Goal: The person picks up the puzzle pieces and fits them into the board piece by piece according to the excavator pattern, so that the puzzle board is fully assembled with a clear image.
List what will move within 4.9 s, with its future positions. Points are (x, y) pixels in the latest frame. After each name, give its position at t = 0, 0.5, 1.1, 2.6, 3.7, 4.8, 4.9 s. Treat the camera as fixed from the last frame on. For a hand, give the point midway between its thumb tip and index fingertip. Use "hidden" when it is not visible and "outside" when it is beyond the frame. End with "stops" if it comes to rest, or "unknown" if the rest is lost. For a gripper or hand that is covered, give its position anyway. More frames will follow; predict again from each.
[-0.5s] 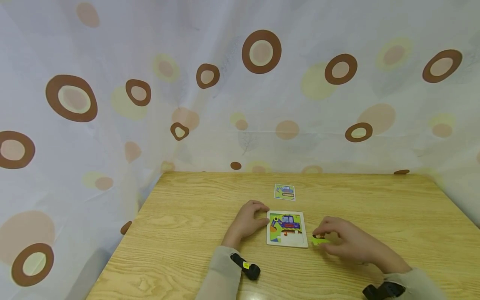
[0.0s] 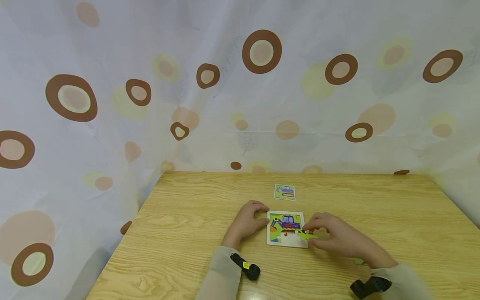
green puzzle piece with excavator track front: (305, 234) (295, 234) (286, 235) stops
right hand: (306, 233) (296, 232) (288, 234) (287, 235) (287, 235) (302, 230) (305, 230)

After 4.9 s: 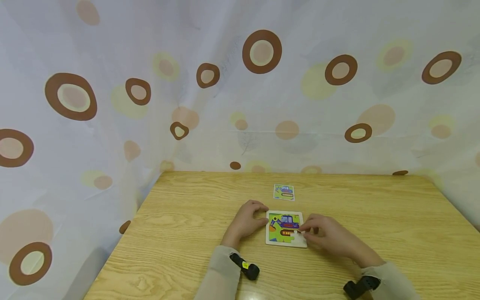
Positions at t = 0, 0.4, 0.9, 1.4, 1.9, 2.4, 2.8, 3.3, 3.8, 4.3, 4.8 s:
green corner puzzle piece with orange track: (358, 255) (358, 255) (358, 255) (358, 255) (358, 255) (359, 257) (357, 255) (349, 245) (338, 241) (321, 237) (305, 235)
right hand: (304, 230) (318, 228) (335, 232) (352, 238) (356, 246) (359, 251) (358, 250) (348, 239) (338, 236) (321, 233) (307, 233)

